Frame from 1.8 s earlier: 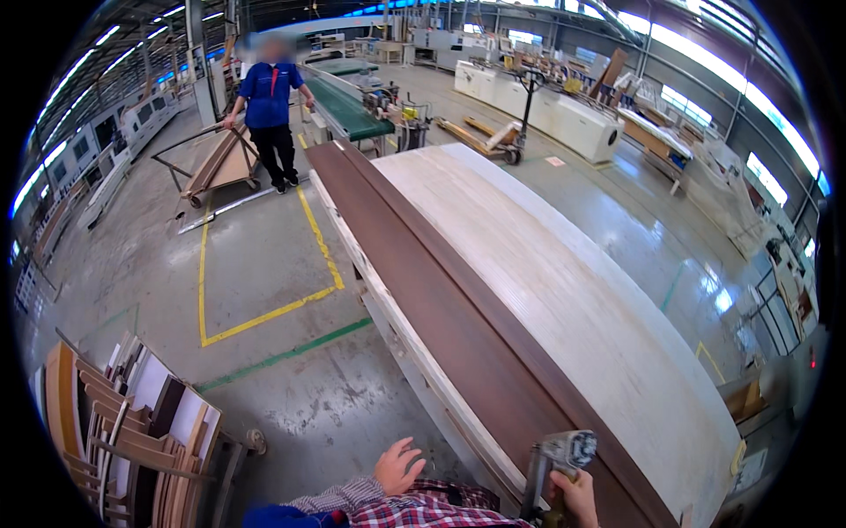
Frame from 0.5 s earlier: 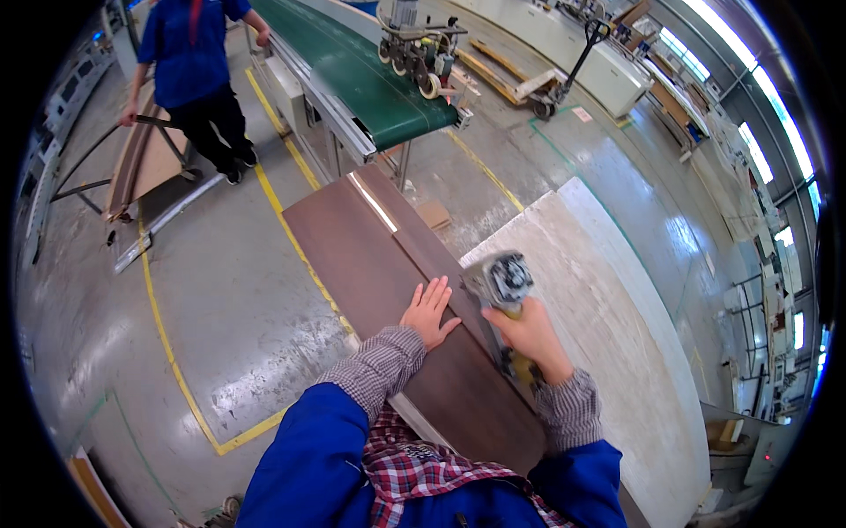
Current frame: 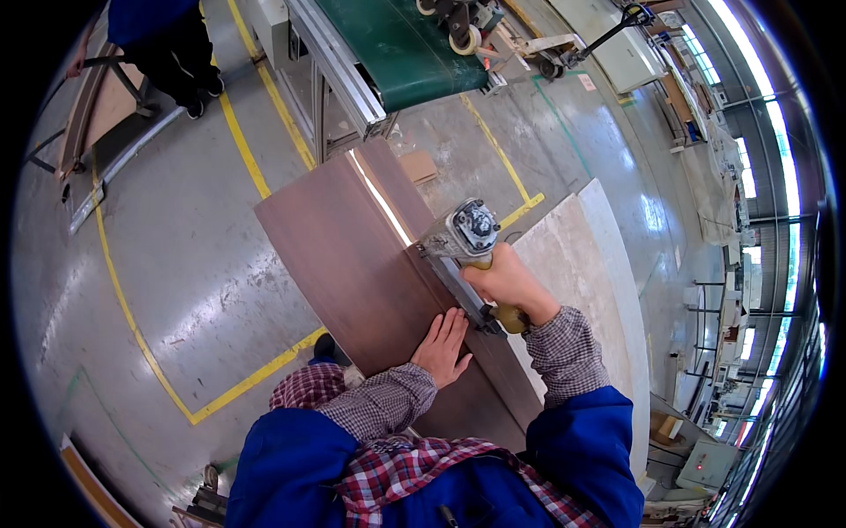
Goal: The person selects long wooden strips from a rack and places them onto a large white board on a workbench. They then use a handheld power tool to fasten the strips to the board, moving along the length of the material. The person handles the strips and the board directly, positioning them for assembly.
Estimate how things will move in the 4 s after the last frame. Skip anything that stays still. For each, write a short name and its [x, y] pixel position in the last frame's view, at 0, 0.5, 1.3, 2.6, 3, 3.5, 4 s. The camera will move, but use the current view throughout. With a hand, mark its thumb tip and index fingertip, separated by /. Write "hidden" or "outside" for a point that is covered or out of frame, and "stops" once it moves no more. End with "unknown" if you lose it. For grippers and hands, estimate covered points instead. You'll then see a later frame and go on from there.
pneumatic nail gun: [471, 264] [467, 267] outside outside [617, 496] [630, 473] [629, 484]
left hand: [470, 355]/[462, 319] [473, 353]/[465, 316] [385, 309]/[384, 278] [592, 487]/[601, 474] [596, 478]/[604, 466] stops
right hand: [467, 276]/[472, 275] [463, 272]/[470, 268] outside/[484, 527] outside [609, 495]/[619, 491] [620, 469]/[631, 466] [613, 466]/[619, 463]

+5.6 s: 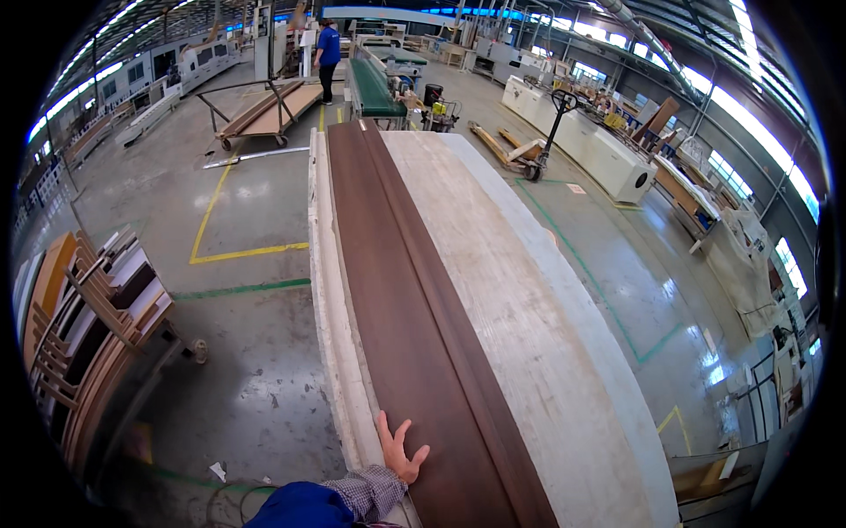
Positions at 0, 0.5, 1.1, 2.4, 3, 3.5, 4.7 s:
long brown panel with white back: [423, 343] [435, 340] [461, 317] outside [464, 495] [390, 363] [429, 473]
left hand: [428, 448]/[407, 422] [444, 444]/[425, 418] [467, 399]/[446, 376] [422, 403]/[424, 408] [378, 385]/[389, 396] [372, 407]/[360, 408] [371, 430]/[378, 419]
right hand: outside [570, 524]/outside [604, 509]/[603, 522] outside outside outside outside

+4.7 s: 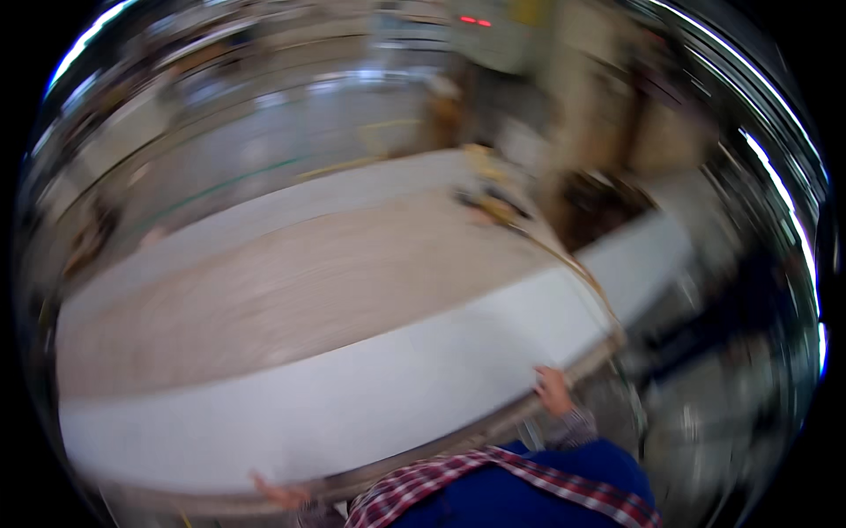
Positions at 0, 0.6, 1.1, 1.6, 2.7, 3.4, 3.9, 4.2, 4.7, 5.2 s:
pneumatic nail gun: [492, 206] [492, 206] [492, 206] [491, 185] [498, 505] outside [123, 483] [94, 472] hidden hidden
long brown panel with white back: [317, 416] [443, 386] [209, 442] stops
small notched wooden template: [477, 216] [477, 216] [477, 216] [473, 221] outside outside [117, 479] [113, 466] [106, 473] [112, 474]
left hand: [275, 455]/[269, 445] [330, 364]/[322, 358] [372, 327]/[361, 321] [476, 236]/[463, 214] outside/[528, 526] outside/[205, 526] [139, 502]/[118, 480] [115, 466]/[107, 452] [118, 478]/[113, 472] [119, 473]/[103, 453]
right hand: [538, 374]/[548, 363] [521, 351]/[550, 332] [515, 319]/[537, 293] [483, 218]/[488, 206] [461, 505]/[472, 461] [268, 510]/[257, 483] [169, 476]/[170, 463] [134, 469]/[137, 458] [97, 457]/[98, 456] [98, 463]/[100, 462]

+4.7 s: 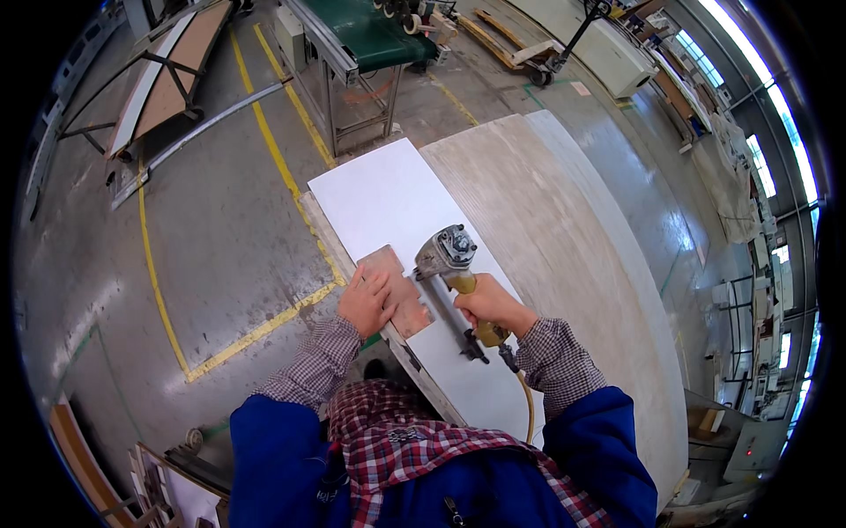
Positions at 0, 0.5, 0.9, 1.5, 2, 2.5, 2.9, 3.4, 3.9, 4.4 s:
pneumatic nail gun: [459, 284] [432, 280] [481, 350] [538, 441] [566, 480] [585, 506] [595, 523] outside outside outside
small notched wooden template: [394, 290] [397, 300] [442, 358] [502, 444] [536, 483] [560, 510] [574, 527] outside outside outside
left hand: [391, 306]/[387, 286] [389, 292]/[394, 245] [423, 344]/[432, 299] [473, 426]/[483, 387] [507, 467]/[520, 439] [528, 498]/[543, 476] [547, 517]/[561, 499] outside/[575, 516] outside outside
right hand: [457, 304]/[462, 309] [436, 300]/[443, 306] [481, 364]/[482, 363] [531, 446]/[533, 443] [558, 486]/[558, 476] [573, 512]/[574, 502] [584, 527]/[585, 519] outside outside outside

